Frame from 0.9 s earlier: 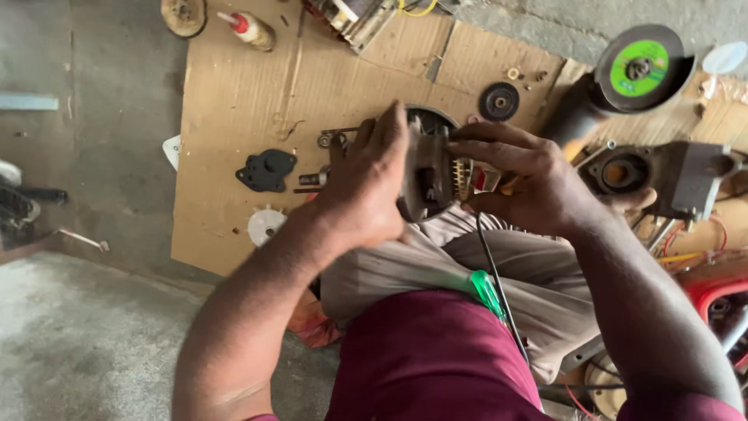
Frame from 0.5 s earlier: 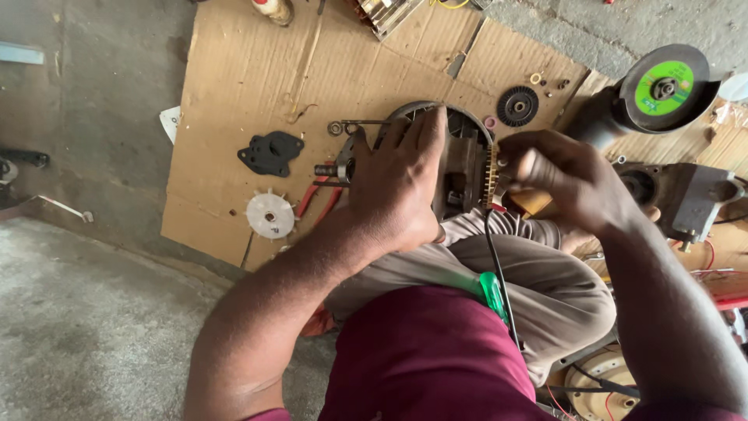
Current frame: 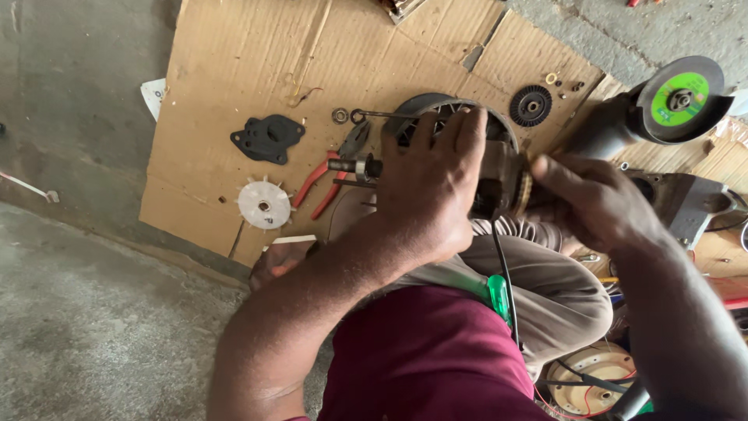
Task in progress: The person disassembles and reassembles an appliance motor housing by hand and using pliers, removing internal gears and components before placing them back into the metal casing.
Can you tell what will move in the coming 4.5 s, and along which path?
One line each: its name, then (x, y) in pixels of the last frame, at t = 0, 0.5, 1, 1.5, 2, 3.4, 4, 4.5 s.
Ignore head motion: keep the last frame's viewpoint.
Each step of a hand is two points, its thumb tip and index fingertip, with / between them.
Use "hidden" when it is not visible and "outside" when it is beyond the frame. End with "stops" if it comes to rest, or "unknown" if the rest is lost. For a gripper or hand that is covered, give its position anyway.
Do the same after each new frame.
motor assembly with brass gear: (470, 175) (473, 174) (476, 171) (473, 163) (485, 170) (500, 207) stops
grey metal gearbox casing: (678, 207) (678, 207) (678, 207) (678, 207) (682, 214) (735, 354) outside outside
left hand: (453, 201)/(473, 103) (456, 202)/(477, 104) (460, 200)/(480, 102) (463, 213)/(487, 106) (462, 238)/(489, 106) (747, 378)/(676, 304) (719, 361)/(693, 346) (690, 326)/(688, 311)
right hand: (537, 165)/(519, 168) (597, 132)/(544, 180) (578, 165)/(540, 198) (732, 216)/(718, 214) (658, 217)/(682, 211) (676, 340)/(674, 290) (721, 405)/(657, 286) outside/(677, 271)

